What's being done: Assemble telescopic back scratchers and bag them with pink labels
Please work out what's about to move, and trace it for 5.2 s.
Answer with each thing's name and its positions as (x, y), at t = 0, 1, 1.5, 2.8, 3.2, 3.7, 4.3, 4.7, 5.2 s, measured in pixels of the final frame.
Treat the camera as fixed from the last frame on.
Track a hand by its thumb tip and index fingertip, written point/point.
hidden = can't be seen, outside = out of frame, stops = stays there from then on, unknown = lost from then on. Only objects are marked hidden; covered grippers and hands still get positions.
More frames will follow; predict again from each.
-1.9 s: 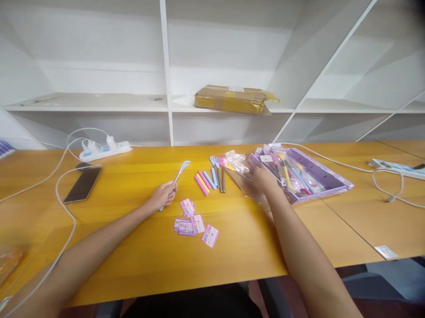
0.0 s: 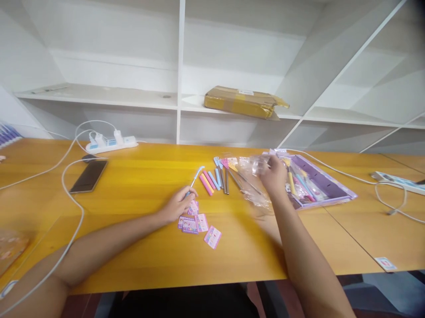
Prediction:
blue telescopic back scratcher: (193, 185) (208, 184) (213, 199) (207, 197) (207, 200) (195, 189) (194, 190) (187, 188) (183, 183)
clear plastic bag: (259, 168) (197, 202) (176, 180) (176, 177) (183, 178) (180, 177) (177, 177) (169, 173) (166, 171)
left hand: (195, 194)/(195, 198) (197, 200)/(195, 205) (179, 180)/(181, 183) (188, 184)/(190, 187) (190, 186)/(191, 187) (187, 182)/(189, 185) (192, 188)/(197, 193) (182, 179)/(184, 183) (181, 178)/(183, 182)
right hand: (259, 159)/(255, 160) (210, 180)/(209, 185) (200, 193)/(201, 195) (202, 196)/(204, 207) (201, 196)/(199, 189) (201, 197)/(206, 207) (197, 199)/(205, 211) (196, 205)/(194, 199) (200, 203)/(203, 197)

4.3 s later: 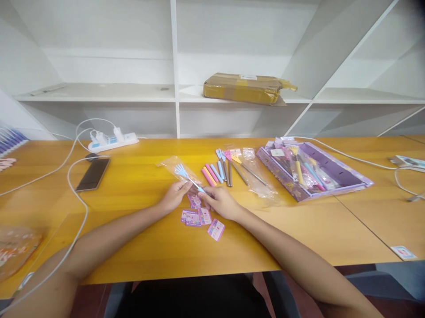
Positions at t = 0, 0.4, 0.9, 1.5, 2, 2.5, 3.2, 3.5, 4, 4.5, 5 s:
blue telescopic back scratcher: (195, 184) (188, 182) (184, 177) (187, 170) (188, 170) (188, 170) (191, 174) (196, 179) (203, 198) (193, 235) (191, 244)
clear plastic bag: (178, 171) (170, 167) (166, 166) (185, 166) (185, 167) (187, 169) (189, 172) (193, 175) (202, 196) (193, 236) (191, 245)
left hand: (193, 182)/(199, 187) (183, 173)/(186, 177) (182, 172)/(184, 176) (198, 189)/(198, 194) (199, 190)/(198, 186) (202, 199)/(200, 191) (201, 195)/(199, 196) (202, 202)/(199, 208) (198, 201)/(193, 213) (191, 180)/(189, 183) (190, 178)/(187, 188)
right hand: (199, 193)/(207, 204) (198, 199)/(196, 193) (201, 197)/(204, 191) (198, 205)/(199, 181) (201, 198)/(200, 198) (200, 192)/(204, 187) (202, 190)/(209, 202) (207, 184)/(206, 191) (200, 198)/(202, 201) (198, 203)/(203, 213) (207, 222)/(211, 208)

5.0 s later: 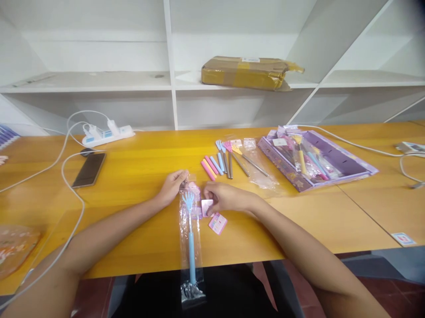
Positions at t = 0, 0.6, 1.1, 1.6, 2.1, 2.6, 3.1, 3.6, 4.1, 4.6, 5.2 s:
blue telescopic back scratcher: (191, 237) (193, 241) (195, 238) (196, 239) (196, 240) (196, 241) (196, 241) (196, 235) (195, 233) (194, 233) (195, 229)
pink label card: (207, 208) (198, 187) (203, 181) (206, 178) (202, 181) (200, 185) (198, 187) (196, 186) (196, 184) (194, 185) (197, 179)
left hand: (188, 171)/(185, 182) (192, 176)/(194, 181) (197, 183)/(200, 181) (196, 180)/(198, 180) (196, 180)/(197, 179) (195, 179)/(197, 181) (196, 180)/(195, 180) (193, 177)/(192, 177) (190, 174)/(189, 174) (190, 173)/(189, 173) (198, 183)/(197, 179)
right hand: (207, 215)/(210, 201) (200, 194)/(203, 196) (203, 183)/(206, 182) (205, 181)/(207, 177) (208, 181)/(200, 179) (204, 185)/(199, 182) (203, 186)/(198, 182) (203, 188)/(194, 183) (204, 189)/(194, 177) (206, 182)/(198, 181) (209, 182)/(199, 184)

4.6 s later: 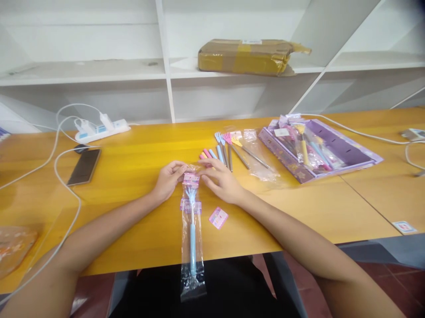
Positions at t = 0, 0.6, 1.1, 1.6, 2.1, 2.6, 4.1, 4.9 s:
blue telescopic back scratcher: (193, 228) (194, 224) (191, 226) (191, 225) (195, 216) (204, 186) (315, 144) (315, 144)
clear plastic bag: (193, 231) (192, 229) (190, 230) (190, 231) (194, 219) (202, 185) (315, 144) (315, 144)
pink label card: (191, 179) (194, 173) (194, 173) (195, 174) (190, 166) (202, 140) hidden hidden
pink back scratcher with telescopic rod: (230, 151) (230, 151) (230, 151) (230, 151) (230, 151) (230, 151) (237, 138) (202, 158)
left hand: (187, 167)/(186, 167) (196, 177)/(195, 173) (194, 174)/(194, 173) (195, 175)/(195, 174) (187, 169)/(187, 169) (178, 164)/(183, 162) (184, 180)/(187, 175) (190, 178)/(190, 180)
right hand: (204, 176)/(196, 176) (207, 176)/(197, 179) (205, 184)/(194, 184) (201, 185)/(196, 186) (198, 189)/(214, 196) (199, 180)/(201, 184) (236, 150)/(237, 148) (203, 168)/(207, 168)

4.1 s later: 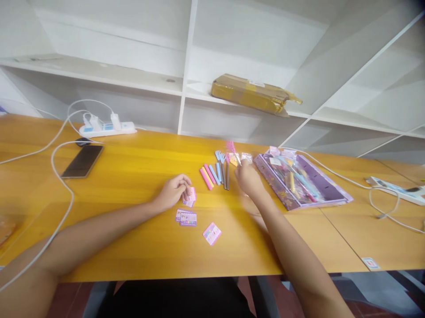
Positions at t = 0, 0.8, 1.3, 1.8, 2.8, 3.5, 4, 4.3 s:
pink back scratcher with telescopic rod: (237, 159) (204, 172) (213, 168) (230, 173) (224, 178) (218, 178) (210, 184) (208, 184)
pink handle grip: (206, 178) (206, 178) (187, 184) (194, 185) (194, 188) (192, 187) stops
left hand: (185, 190)/(189, 186) (191, 189)/(191, 191) (189, 179)/(190, 185) (195, 186)/(199, 187) (197, 188)/(199, 192) (196, 187)/(198, 193) (195, 187)/(194, 196) (196, 187)/(195, 197)
right hand: (236, 170)/(237, 168) (204, 181)/(207, 182) (208, 177)/(204, 187) (232, 165)/(221, 176) (225, 172)/(214, 179) (235, 171)/(234, 169) (217, 182)/(218, 177) (214, 183)/(216, 179)

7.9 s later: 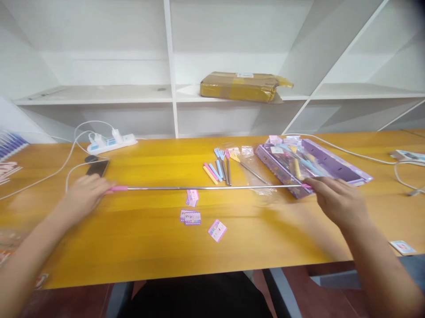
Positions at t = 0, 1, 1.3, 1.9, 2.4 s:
pink back scratcher with telescopic rod: (211, 188) (213, 180) (202, 195) (193, 203) (218, 190)
pink handle grip: (116, 188) (129, 184) (181, 196) (179, 204) (118, 192)
left hand: (116, 189)/(121, 189) (127, 185)/(131, 186) (177, 196)/(173, 197) (180, 208)/(173, 209) (122, 193)/(105, 199)
right hand: (307, 185)/(292, 182) (301, 179)/(295, 178) (238, 194)/(229, 194) (211, 205)/(201, 202) (336, 187)/(321, 182)

